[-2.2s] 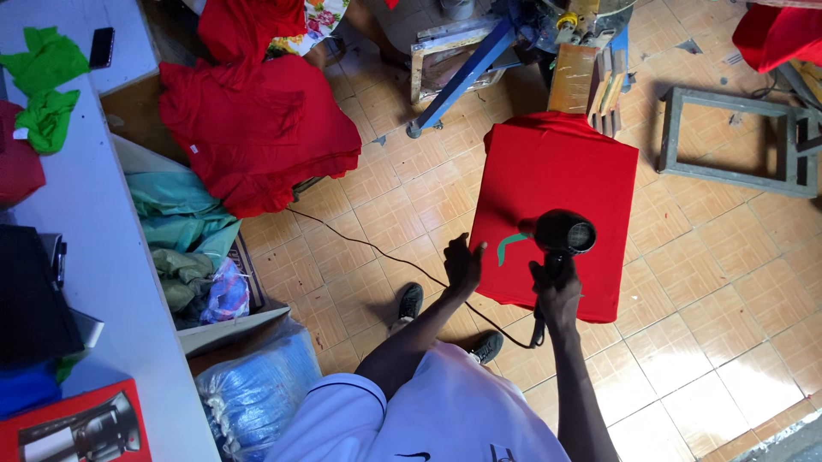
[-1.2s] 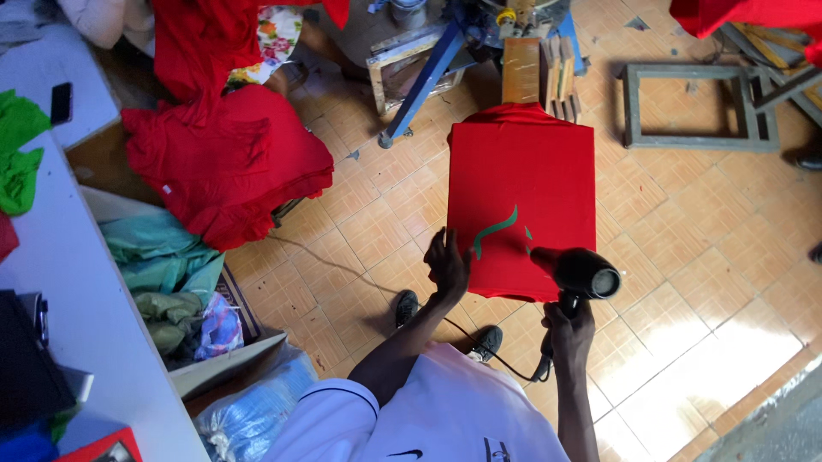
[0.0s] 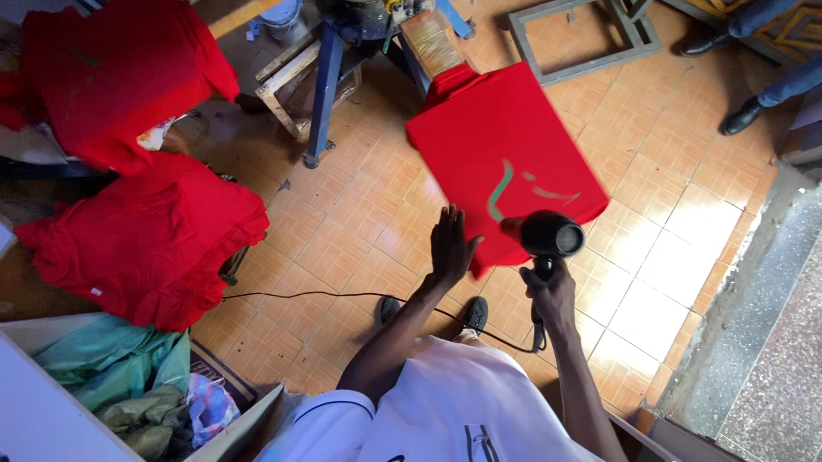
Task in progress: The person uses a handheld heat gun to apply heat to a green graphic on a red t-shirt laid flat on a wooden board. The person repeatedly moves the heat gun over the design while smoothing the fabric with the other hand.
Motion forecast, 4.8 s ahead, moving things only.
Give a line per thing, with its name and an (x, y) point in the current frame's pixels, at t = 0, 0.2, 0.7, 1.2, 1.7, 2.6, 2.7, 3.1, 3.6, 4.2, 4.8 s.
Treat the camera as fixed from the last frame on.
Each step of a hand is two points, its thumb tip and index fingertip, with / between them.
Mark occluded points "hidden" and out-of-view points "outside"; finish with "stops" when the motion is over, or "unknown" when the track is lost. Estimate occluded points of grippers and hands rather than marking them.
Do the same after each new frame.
black hair dryer (heat gun): (547, 235) (513, 217) (465, 192) (460, 241) (534, 235) (531, 228) (545, 230) (484, 237) (463, 244) (507, 239) (479, 243)
red t-shirt with green graphic on board: (507, 160) (456, 181) (442, 187) (445, 183) (444, 184) (439, 184) (441, 184) (445, 188) stops
left hand: (484, 235)/(461, 210) (470, 251)/(442, 221) (423, 243)/(391, 226) (395, 234)/(374, 234) (423, 236)/(394, 223) (421, 242)/(393, 226) (422, 241)/(394, 226) (426, 248)/(401, 233) (413, 249)/(394, 235) (432, 252)/(404, 235) (428, 256)/(403, 235)
right hand: (523, 270)/(536, 268) (495, 254)/(508, 253) (456, 229)/(471, 223) (462, 275)/(476, 275) (513, 269)/(528, 268) (508, 258)/(524, 262) (518, 260)/(536, 265) (470, 275)/(484, 276) (458, 284)/(472, 283) (490, 275)/(505, 275) (472, 282)/(486, 280)

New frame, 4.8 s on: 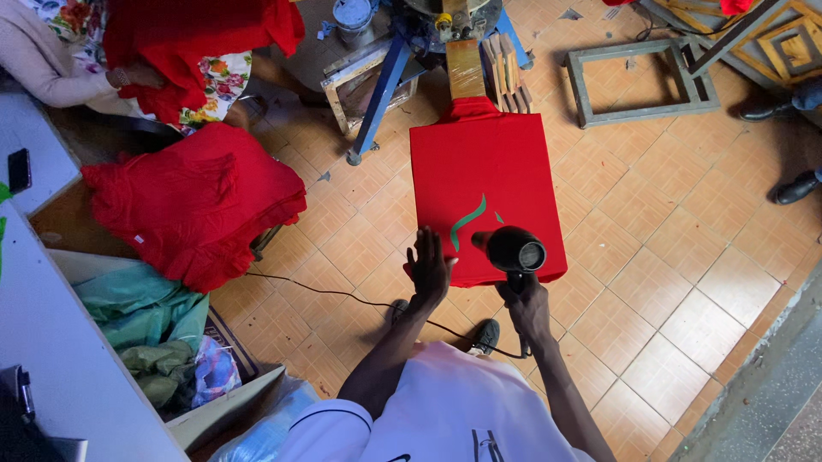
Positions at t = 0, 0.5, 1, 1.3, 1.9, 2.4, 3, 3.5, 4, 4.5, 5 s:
black hair dryer (heat gun): (512, 250) (582, 269) (614, 292) (571, 263) (525, 244) (528, 248) (521, 249) (515, 252) (528, 256) (503, 257) (546, 266)
red t-shirt with green graphic on board: (485, 199) (482, 195) (487, 194) (485, 197) (478, 194) (472, 197) (448, 200) (426, 199) (419, 198) (410, 197) (397, 194)
left hand: (455, 259)/(436, 233) (516, 271)/(505, 235) (532, 291)/(547, 262) (454, 256)/(432, 235) (420, 248)/(396, 240) (412, 248)/(407, 254) (400, 247)/(371, 238) (453, 263)/(434, 230) (423, 247)/(397, 227) (427, 248)/(403, 223) (372, 233)/(340, 220)
right hand: (499, 286)/(512, 287) (544, 293)/(554, 292) (572, 315)/(579, 307) (537, 294)/(543, 288) (500, 277)/(507, 268) (503, 280)/(509, 272) (494, 283)/(501, 274) (492, 286)/(499, 278) (500, 288)/(509, 280) (483, 290)/(493, 294) (516, 295)/(527, 290)

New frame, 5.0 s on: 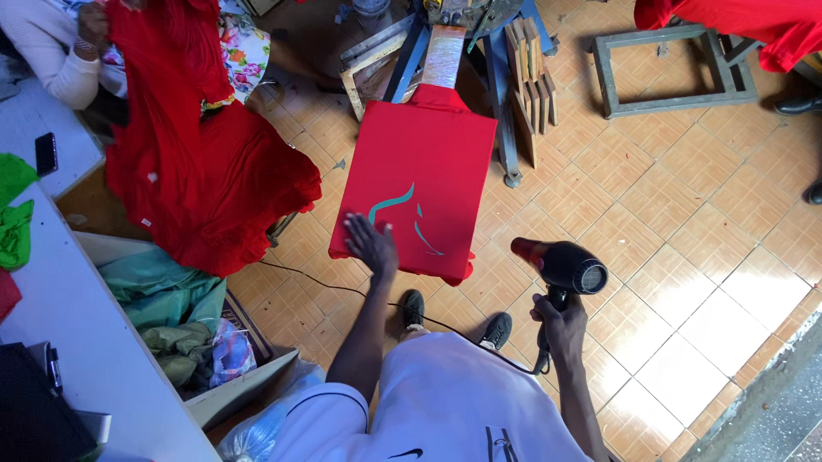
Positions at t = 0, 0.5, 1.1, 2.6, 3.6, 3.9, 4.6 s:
black hair dryer (heat gun): (569, 267) (536, 259) (543, 262) (547, 261) (543, 261) (535, 262) (533, 264)
red t-shirt with green graphic on board: (415, 187) (399, 185) (373, 177) (335, 163) (366, 171) (374, 174) (385, 179)
left hand: (389, 226)/(357, 212) (409, 236)/(381, 223) (391, 234)/(363, 221) (408, 238)/(389, 224) (404, 236)/(386, 224) (411, 239)/(392, 225) (418, 242)/(399, 226)
right hand: (536, 296)/(548, 291) (511, 291)/(518, 287) (517, 295)/(522, 288) (520, 291)/(527, 285) (519, 288)/(526, 286) (513, 292)/(521, 289) (511, 296)/(518, 291)

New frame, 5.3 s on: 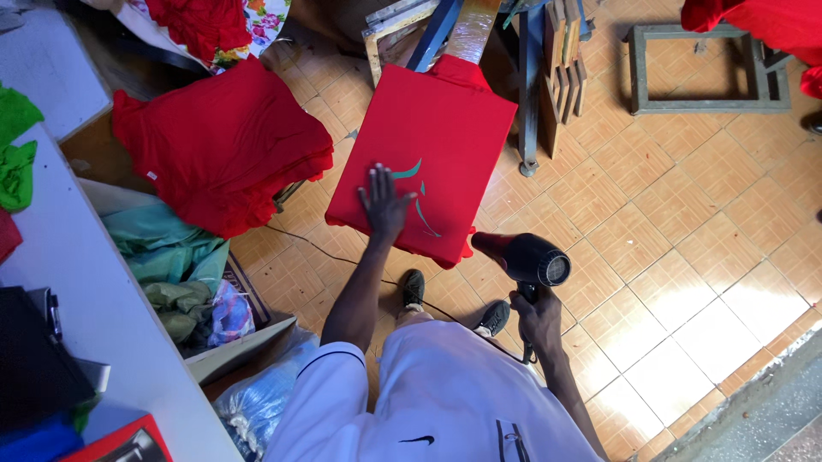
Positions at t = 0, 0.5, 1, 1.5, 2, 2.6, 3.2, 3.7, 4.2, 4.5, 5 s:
black hair dryer (heat gun): (532, 259) (542, 260) (549, 255) (550, 258) (555, 261) (558, 264) (600, 283) (593, 283) (566, 255) (559, 232) (522, 199)
red t-shirt with green graphic on board: (423, 163) (420, 159) (425, 156) (422, 156) (415, 153) (391, 141) outside stops
red t-shirt with green graphic on board: (764, 23) (764, 23) (764, 23) (764, 23) (764, 23) (764, 23) (764, 23) (564, 177) (517, 168) (496, 165) (469, 137)
left hand: (417, 192)/(388, 168) (464, 192)/(441, 158) (482, 233)/(474, 200) (466, 234)/(474, 205) (449, 236)/(461, 207) (445, 225)/(455, 209) (478, 228)/(482, 215) (465, 222)/(443, 206) (435, 214)/(411, 198) (433, 216)/(412, 203) (463, 202)/(450, 177)
right hand: (513, 293)/(520, 295) (516, 291)/(523, 290) (522, 288)/(530, 285) (522, 290)/(523, 286) (527, 294)/(527, 290) (528, 297)/(530, 294) (560, 308)/(564, 297) (556, 307)/(556, 300) (541, 285)/(542, 285) (533, 265)/(541, 261) (512, 239)/(521, 230)

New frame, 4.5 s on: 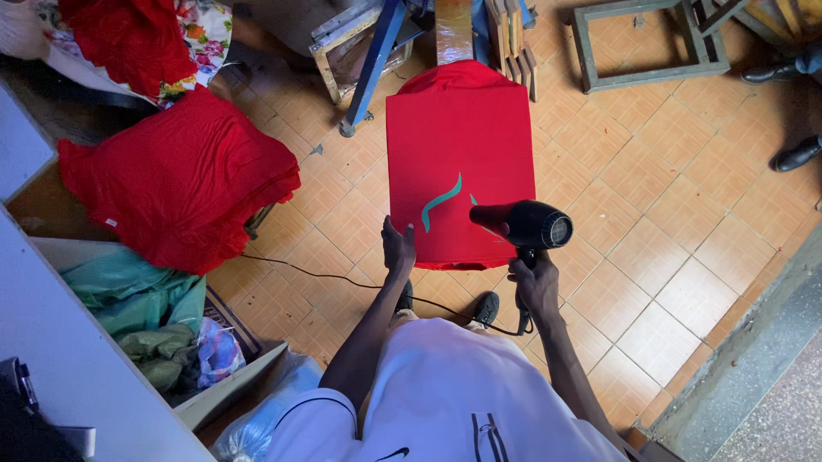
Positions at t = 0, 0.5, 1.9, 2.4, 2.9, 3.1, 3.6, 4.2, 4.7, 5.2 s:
black hair dryer (heat gun): (533, 225) (493, 196) (519, 210) (528, 207) (555, 229) (519, 230) (473, 237) (450, 232) (538, 240) (598, 259)
red t-shirt with green graphic on board: (460, 173) (442, 159) (469, 167) (462, 168) (468, 165) (463, 171) (456, 180) (458, 177) (458, 176) (471, 172)
left hand: (410, 224)/(387, 214) (437, 207)/(420, 184) (453, 218)/(433, 192) (486, 239)/(478, 209) (459, 223)/(444, 198) (419, 210)/(392, 194) (380, 207)/(389, 220) (377, 218)/(387, 225) (432, 223)/(413, 204) (538, 273)/(541, 239)
right hand: (513, 260)/(520, 255) (490, 237)/(497, 227) (496, 245)/(509, 244) (502, 242)/(514, 247) (529, 262)/(542, 262) (515, 261)/(525, 268) (469, 269)/(487, 272) (449, 265)/(468, 262) (521, 275)/(531, 281) (558, 281)/(569, 278)

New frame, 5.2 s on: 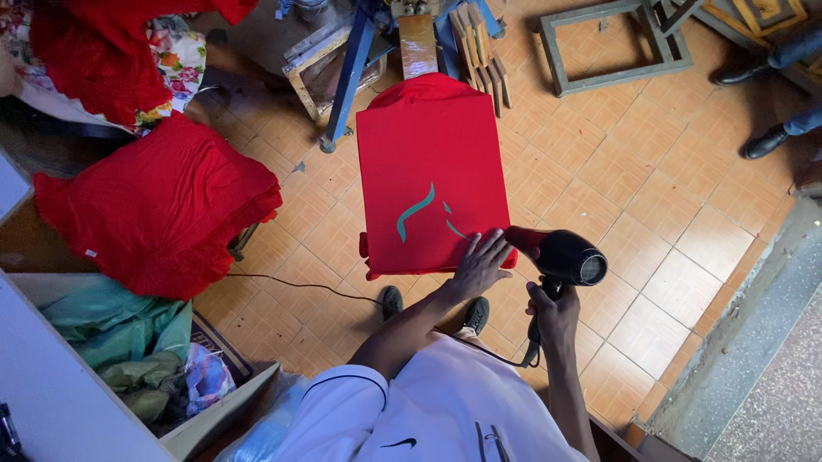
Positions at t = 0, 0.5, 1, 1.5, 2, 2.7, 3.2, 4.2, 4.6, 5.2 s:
black hair dryer (heat gun): (566, 258) (532, 238) (587, 277) (571, 252) (498, 175) (498, 253) (499, 225) (530, 209) (505, 202) (438, 249)
red t-shirt with green graphic on board: (433, 182) (395, 184) (243, 124) (243, 124) hidden hidden hidden hidden hidden hidden
red t-shirt with green and black graphic on board: hidden hidden (657, 69) (525, 165) (460, 175) (448, 179) stops
left hand: (515, 275)/(516, 242) (400, 196)/(364, 180) (510, 265)/(508, 266) (472, 219)/(459, 222) (399, 207)/(401, 223) (385, 217)/(382, 224) (410, 229)/(400, 214) (502, 277)/(493, 236) (433, 230)/(401, 210) (384, 220)/(382, 229)
right hand: (529, 283)/(541, 278) (499, 267)/(510, 261) (548, 299)/(559, 295) (550, 283)/(561, 287) (479, 209)/(492, 207) (489, 290)/(498, 295) (479, 263)/(490, 265) (512, 244)/(525, 242) (488, 240)/(501, 239) (447, 284)/(459, 272)

